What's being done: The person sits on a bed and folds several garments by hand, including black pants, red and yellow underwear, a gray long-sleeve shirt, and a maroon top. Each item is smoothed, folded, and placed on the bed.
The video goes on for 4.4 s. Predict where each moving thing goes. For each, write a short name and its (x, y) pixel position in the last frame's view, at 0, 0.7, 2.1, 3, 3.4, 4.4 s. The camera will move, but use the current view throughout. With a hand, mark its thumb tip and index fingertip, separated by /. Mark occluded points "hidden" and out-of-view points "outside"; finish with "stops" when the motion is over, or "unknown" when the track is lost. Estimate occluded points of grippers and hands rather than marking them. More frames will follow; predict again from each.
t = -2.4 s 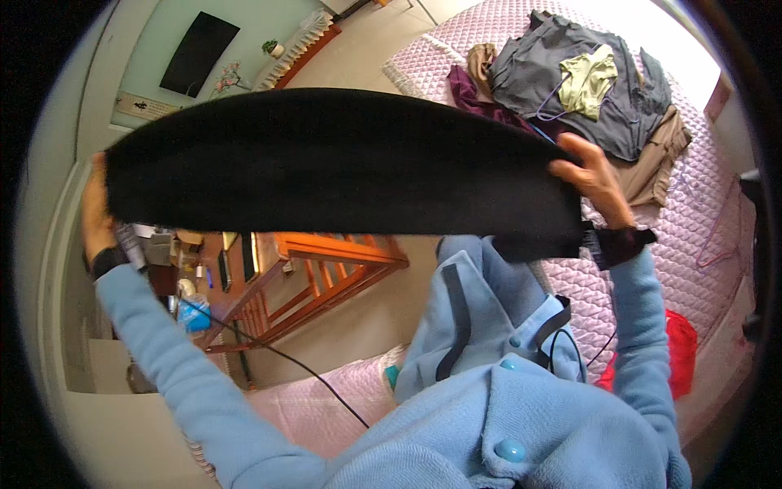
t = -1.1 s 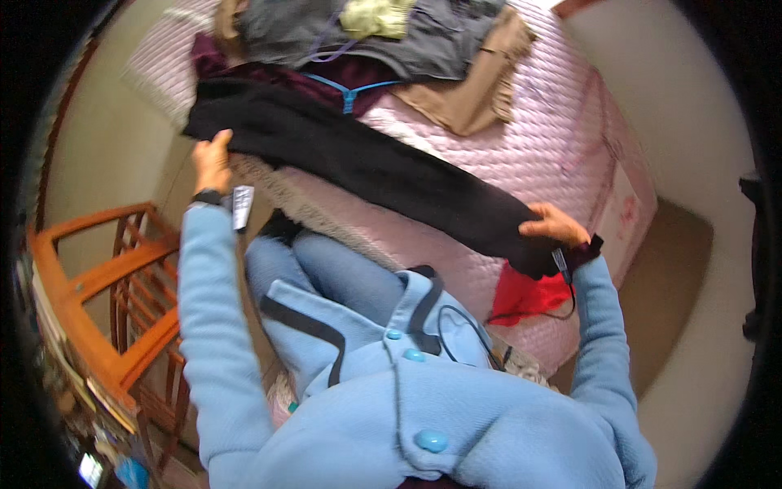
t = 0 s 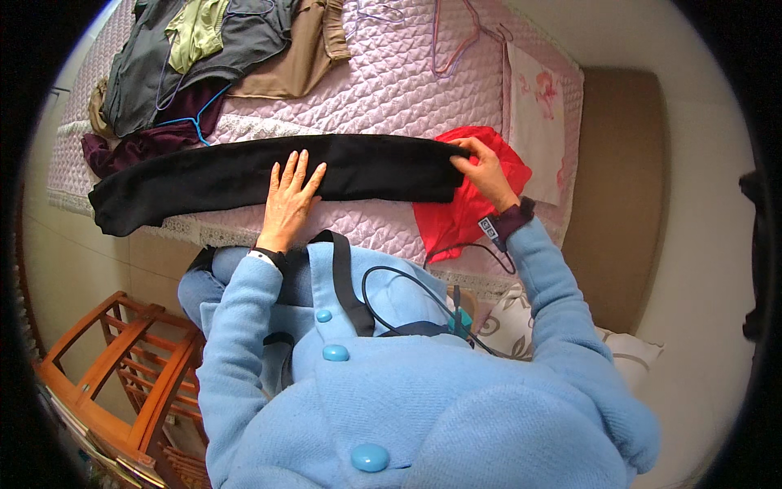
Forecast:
black pants: (279, 169) (270, 174) (210, 181) (174, 188) (170, 192) (284, 195)
left hand: (311, 196)/(325, 163) (356, 224)/(367, 187) (275, 188)/(276, 182) (117, 198)/(111, 213) (112, 207)/(117, 213) (200, 212)/(194, 202)
right hand: (453, 155)/(455, 148) (438, 170)/(440, 167) (336, 167)/(335, 146) (227, 152)/(241, 145) (238, 159)/(249, 168) (383, 151)/(376, 162)

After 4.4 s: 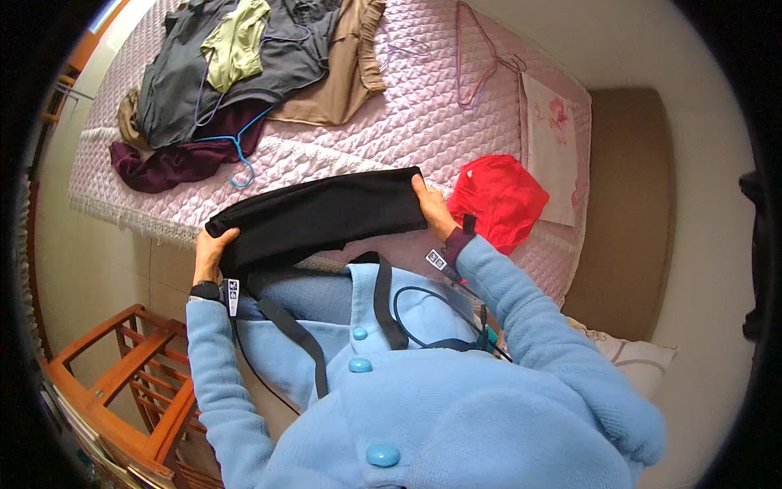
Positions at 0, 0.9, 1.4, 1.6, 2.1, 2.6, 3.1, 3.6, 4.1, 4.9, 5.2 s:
black pants: (320, 218) (280, 244) (213, 274) (231, 306) (300, 327) (314, 307) (304, 263) (350, 229) (487, 274) stops
red underwear: (499, 202) (483, 211) (431, 126) (386, 127) stops
yellow underwear: (236, 43) (236, 43) (236, 43) (236, 43) (236, 43) (236, 43) (236, 43) (236, 43) (236, 43) (237, 29) (242, 110)
purple hanger: (210, 92) (210, 92) (210, 92) (210, 92) (210, 92) (210, 92) (210, 92) (210, 92) (210, 92) (236, 89) (293, 135)
left hand: (236, 230)/(229, 220) (178, 276)/(196, 273) (149, 314)/(120, 287) (152, 290)/(161, 272) (226, 251)/(224, 247) (264, 295)/(252, 255) (163, 259)/(174, 241) (243, 210)/(243, 205) (379, 206)/(372, 190) (224, 266)/(227, 258) (159, 226)/(112, 226)
right hand: (413, 179)/(405, 189) (518, 214)/(511, 216) (476, 105)/(481, 95) (404, 165)/(394, 105) (381, 246)/(358, 229) (408, 267)/(385, 242) (413, 234)/(397, 217) (452, 212)/(453, 210) (577, 199)/(584, 194) (272, 87)/(266, 85) (396, 143)/(375, 144)

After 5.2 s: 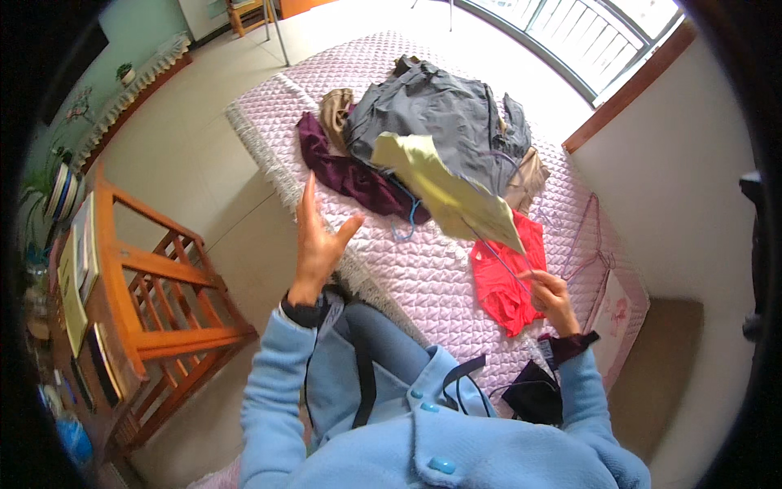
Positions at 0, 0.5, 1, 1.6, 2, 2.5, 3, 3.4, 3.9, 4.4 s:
yellow underwear: (450, 193) (439, 273) (464, 311) (450, 389) (478, 340) (468, 337) (438, 318) (411, 311) (376, 309) (390, 305)
purple hanger: (486, 240) (522, 270) (345, 164) (401, 294) (543, 267) (595, 245) (577, 204) (577, 204) (573, 197) (591, 232)
left hand: (360, 216)/(315, 175) (352, 278)/(335, 264) (430, 310)/(431, 280) (472, 361)/(464, 374) (446, 350)/(435, 343) (435, 353)/(423, 353) (408, 276)/(394, 280) (334, 302)/(326, 312) (295, 302)/(293, 314) (321, 304)/(316, 312)
right hand: (532, 282)/(520, 276) (565, 299)/(553, 303) (500, 295)/(499, 305) (437, 352)/(421, 359) (535, 283)/(520, 279) (604, 257)/(608, 261) (491, 294)/(486, 296) (547, 232)/(543, 232) (534, 217)/(532, 221) (580, 261)/(584, 264)

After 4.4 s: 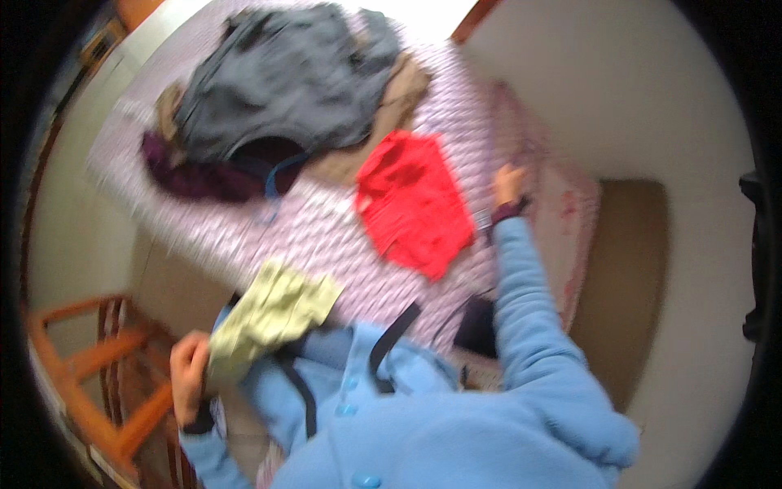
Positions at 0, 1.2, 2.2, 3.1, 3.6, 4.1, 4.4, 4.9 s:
red underwear: (413, 203) (385, 311) (380, 341) (395, 415) stops
yellow underwear: (271, 315) (254, 322) (254, 322) (234, 374) (288, 312) (418, 317) (413, 344) (347, 313)
left hand: (208, 345)/(210, 352) (369, 335)/(378, 293) (245, 339)/(247, 335) (187, 348)/(200, 330) (188, 348)/(184, 344) (343, 372)/(344, 365) (386, 352)/(394, 345) (271, 301)/(272, 289)
right hand: (503, 163)/(509, 164) (431, 300)/(415, 289) (539, 233)/(533, 225) (235, 319)/(232, 317) (412, 193)/(415, 189) (522, 251)/(525, 241) (492, 327)/(487, 284) (445, 260)/(445, 250)

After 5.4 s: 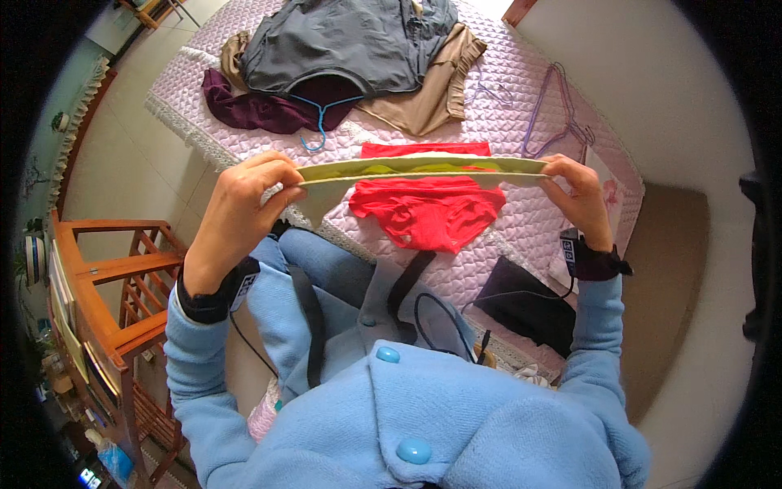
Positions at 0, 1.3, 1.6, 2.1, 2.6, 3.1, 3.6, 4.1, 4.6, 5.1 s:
red underwear: (428, 199) (443, 161) (528, 191) (458, 242) stops
yellow underwear: (415, 171) (450, 201) (527, 220) (527, 237) stops
gray long-sleeve shirt: (345, 46) (345, 46) (345, 46) (345, 46) (395, 131) (343, 150) (413, 127) (360, 158) (356, 202) (355, 183)
blue hanger: (321, 109) (321, 109) (321, 109) (318, 108) (612, 35) (473, 81) hidden (501, 74) (228, 263) (273, 227)
left hand: (299, 193)/(295, 182) (398, 195)/(393, 181) (441, 208)/(429, 189) (299, 207)/(297, 202) (274, 235)/(238, 144) (370, 265)/(375, 223) (233, 227)/(163, 172) (226, 268)/(159, 220) (287, 253)/(287, 242) (278, 272)/(276, 259)
right hand: (540, 182)/(543, 170) (519, 188)/(513, 176) (580, 199)/(583, 185) (341, 119)/(339, 108) outside/(598, 16) (473, 33)/(467, 36) unknown

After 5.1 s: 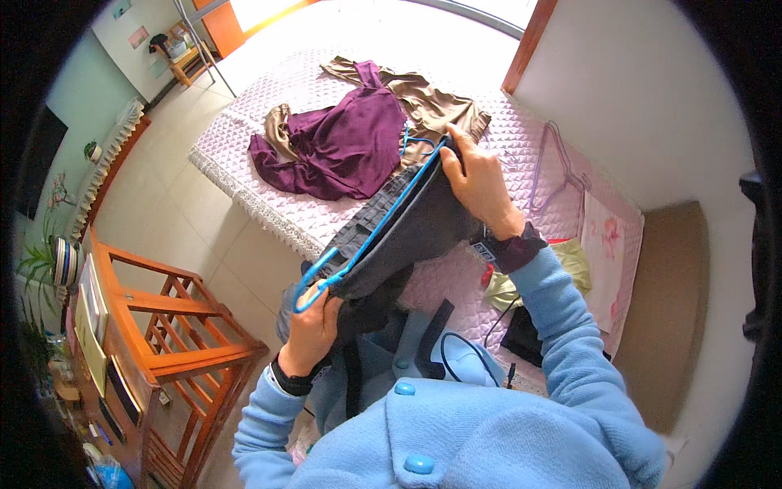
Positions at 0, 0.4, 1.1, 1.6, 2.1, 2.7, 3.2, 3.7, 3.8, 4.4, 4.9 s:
gray long-sleeve shirt: (397, 238) (385, 245) (402, 239) (402, 243) (386, 253) (377, 95) (372, 181) (366, 180) (365, 180) (361, 185) (362, 187)
blue hanger: (367, 242) (364, 205) (526, 185) (552, 172) stops
left hand: (340, 302)/(339, 291) (329, 287)/(330, 286) (335, 286)/(333, 287) (326, 284)/(329, 285) (327, 276)/(331, 270) (194, 164)/(193, 136) (335, 175)/(345, 166) (325, 192)/(336, 183) (322, 198)/(329, 185) (358, 238)/(362, 238) (353, 235)/(353, 233)
right hand: (449, 151)/(452, 129) (406, 211)/(406, 212) (502, 196)/(497, 199) (538, 204)/(531, 204) (437, 211)/(431, 186) (534, 72)/(535, 64) (406, 233)/(405, 209) (364, 228)/(362, 213) (364, 219)/(362, 211) (367, 219)/(372, 209) (371, 231)/(375, 221)

